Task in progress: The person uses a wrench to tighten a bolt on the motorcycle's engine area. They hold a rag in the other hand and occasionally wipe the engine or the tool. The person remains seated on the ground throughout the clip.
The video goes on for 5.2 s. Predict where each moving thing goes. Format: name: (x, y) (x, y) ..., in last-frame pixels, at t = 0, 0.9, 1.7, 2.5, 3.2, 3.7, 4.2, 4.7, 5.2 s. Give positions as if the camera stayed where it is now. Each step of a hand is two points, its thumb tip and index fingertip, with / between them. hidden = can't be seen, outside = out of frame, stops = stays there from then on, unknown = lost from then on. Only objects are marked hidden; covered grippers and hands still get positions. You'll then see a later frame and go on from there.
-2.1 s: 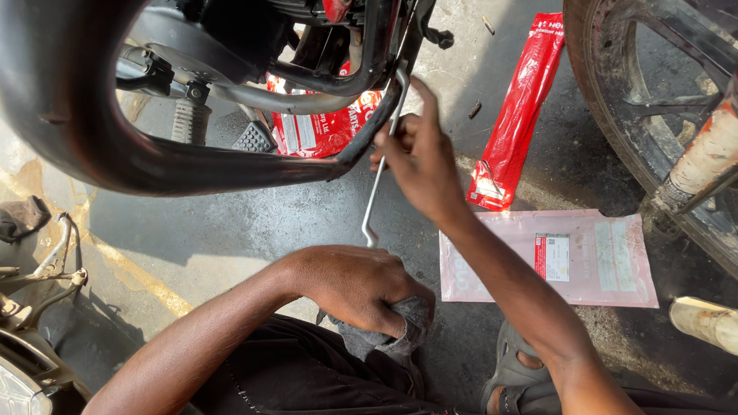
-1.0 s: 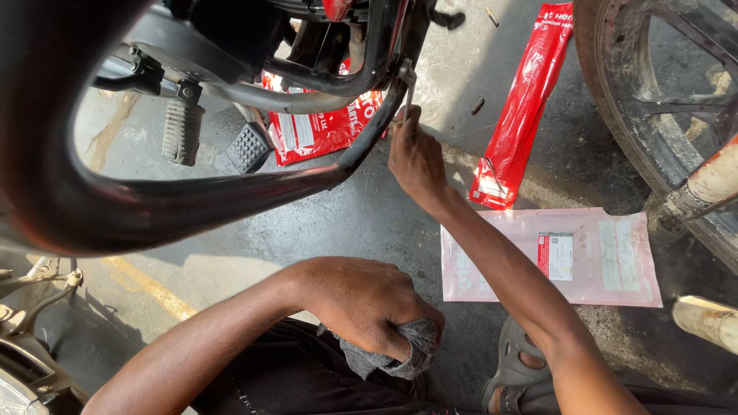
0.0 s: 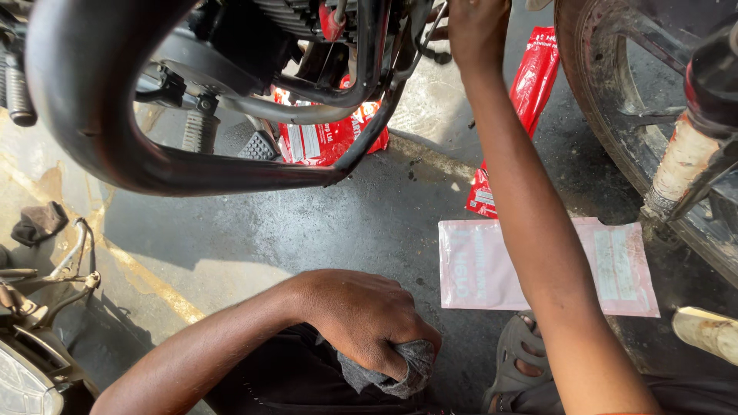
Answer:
silver offset ring wrench: (439, 18) (435, 25) (418, 70) (451, 54) (439, 30) (441, 31) (442, 33) (443, 35) hidden
dark grey rag: (394, 369) (378, 324) (387, 300) (191, 200) (195, 204) (203, 216) (212, 224) (209, 215) (205, 217)
left hand: (400, 375)/(423, 360) (374, 330)/(410, 311) (371, 320)/(376, 291) (225, 170)/(208, 134) (233, 158)/(212, 138) (219, 164)/(221, 150) (209, 172)/(219, 161) (208, 166)/(238, 169) (207, 174)/(223, 166)
right hand: outside (463, 13)/(462, 18) (420, 66)/(422, 53) (441, 71)/(448, 45) (424, 36)/outside unknown

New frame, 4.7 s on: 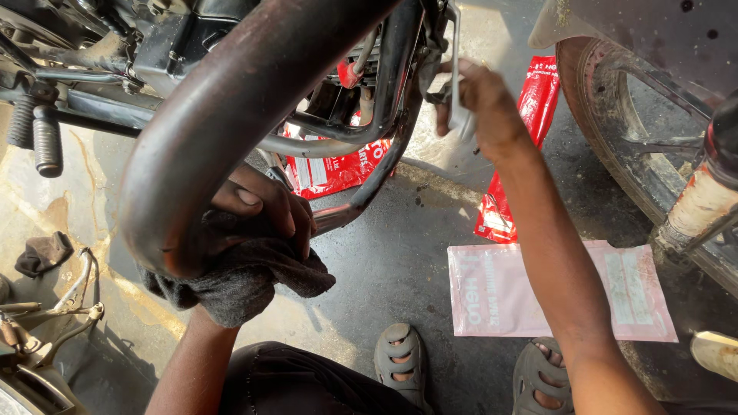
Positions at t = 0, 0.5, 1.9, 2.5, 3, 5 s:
silver offset ring wrench: (455, 75) hidden (434, 78) (476, 35) hidden hidden
dark grey rag: (240, 272) (236, 275) (237, 280) (235, 274) (234, 270) (255, 300)
left hand: (240, 224)/(267, 222) (240, 232)/(253, 220) (242, 228)/(259, 234) (246, 225)/(264, 224) (244, 229)/(244, 215) (262, 223)/(275, 204)
right hand: (461, 71)/(436, 78) (443, 18)/outside (438, 64)/(441, 33) (493, 45)/(469, 70) (457, 1)/outside unknown

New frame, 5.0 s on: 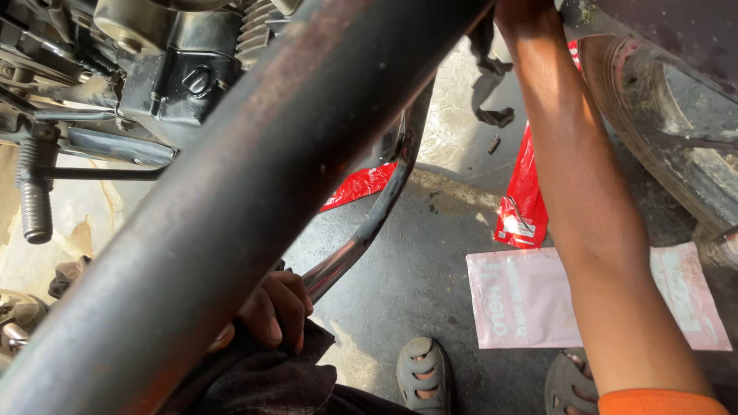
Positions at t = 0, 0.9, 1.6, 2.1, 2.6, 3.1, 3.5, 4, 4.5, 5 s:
silver offset ring wrench: hidden hidden (480, 67) (429, 90) (426, 103) (444, 93) (435, 88) (438, 88) (446, 153) (421, 187)
dark grey rag: (259, 378) (240, 332) (230, 326) (234, 326) (241, 315) (235, 316) (233, 318) (235, 304) (236, 325) (240, 316)
left hand: (261, 285)/(275, 260) (282, 310)/(250, 271) (269, 290)/(244, 264) (266, 289)/(240, 252) (277, 269)/(268, 248) (264, 283)/(232, 240) (273, 274)/(243, 248) (270, 260)/(259, 240) (285, 280)/(247, 259) (293, 267)/(256, 250)

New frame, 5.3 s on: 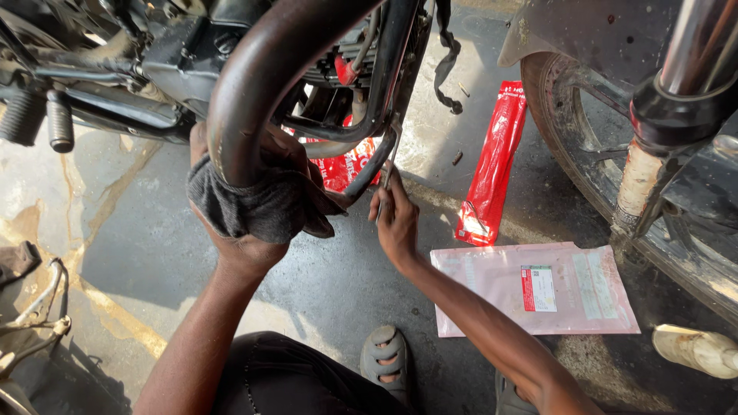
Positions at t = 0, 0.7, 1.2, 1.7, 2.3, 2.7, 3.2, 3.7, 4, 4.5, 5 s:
silver offset ring wrench: (386, 175) (384, 191) (470, 95) (469, 67) (469, 23) outside outside outside outside (439, 1) (467, 3)
dark grey rag: (254, 205) (255, 193) (262, 195) (258, 195) (258, 191) (259, 191) (446, 253) (427, 116) (429, 113) (450, 71) (428, 140)
left hand: (301, 174)/(267, 143) (287, 164)/(275, 151) (289, 171)/(262, 138) (287, 168)/(258, 139) (285, 166)/(262, 137) (287, 162)/(265, 137) (435, 204)/(448, 168) (412, 102)/(410, 54) (424, 112)/(431, 93) (456, 77)/(451, 16) (410, 147)/(413, 98)
right hand: (382, 189)/(390, 158) (381, 193)/(372, 176) (513, 45)/(475, 71) outside outside outside outside outside outside outside outside

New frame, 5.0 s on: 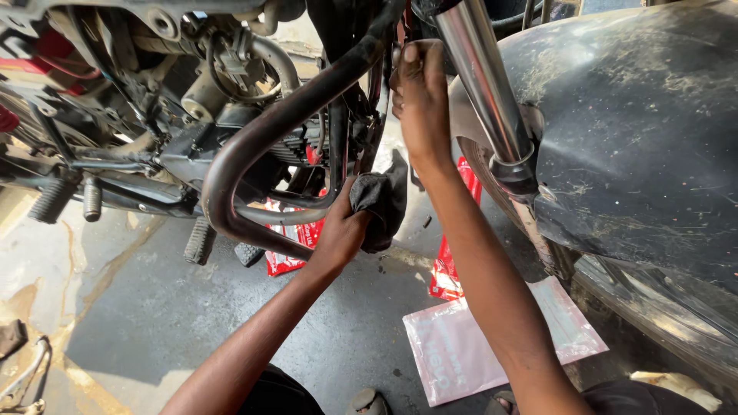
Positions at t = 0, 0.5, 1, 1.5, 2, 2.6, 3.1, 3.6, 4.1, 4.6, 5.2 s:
silver offset ring wrench: (392, 110) (377, 111) (395, 135) (398, 165) (396, 162) (388, 147) (376, 125) (387, 129) (386, 147) hidden hidden
dark grey rag: (382, 205) (374, 215) (401, 225) (369, 232) (369, 230) (368, 221) (372, 198) (380, 189) (386, 221) (371, 269) (371, 302)
left hand: (367, 212)/(368, 174) (363, 212)/(368, 183) (392, 197)/(401, 181) (376, 221)/(382, 214) (377, 217)/(381, 211) (372, 210)/(377, 203) (372, 191)/(379, 176) (374, 197)/(368, 158) (379, 217)/(378, 207) (384, 256)/(377, 248) (392, 289)/(390, 278)
right hand: (410, 50)/(399, 67) (377, 62)/(377, 49) (401, 61)/(382, 85) (380, 56)/(373, 83) (381, 54)/(373, 71) (392, 44)/(382, 59) (391, 69)/(379, 80) (388, 75)/(377, 70) (390, 64)/(377, 89) (387, 61)/(368, 67) (384, 50)/(379, 64)

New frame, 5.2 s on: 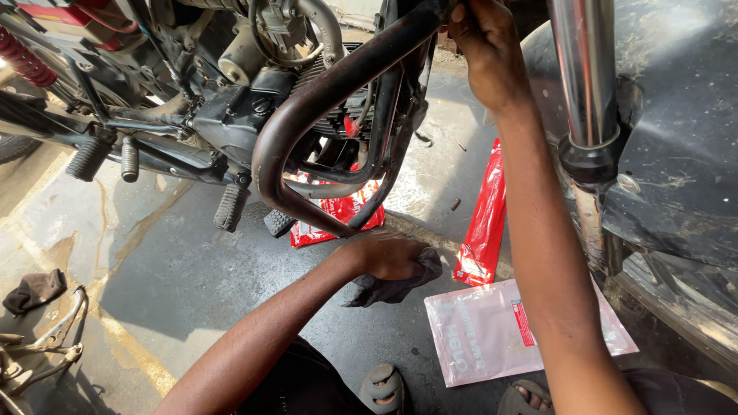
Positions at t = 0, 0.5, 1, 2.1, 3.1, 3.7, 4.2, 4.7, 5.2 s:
silver offset ring wrench: hidden (426, 114) (430, 87) (444, 67) (436, 37) (445, 65) (453, 88) (415, 127) hidden
left hand: (423, 271)/(420, 259) (426, 280)/(425, 271) (425, 276)/(425, 267) (426, 282)/(424, 270) stops
right hand: (448, 8)/(438, 26) (460, 18)/(442, 50) (446, 7)/(429, 41) (456, 15)/(433, 30) (442, 13)/(433, 28) (440, 21)/(421, 27) (455, 19)/(441, 33) (439, 19)/(432, 46) (435, 15)/(426, 19)

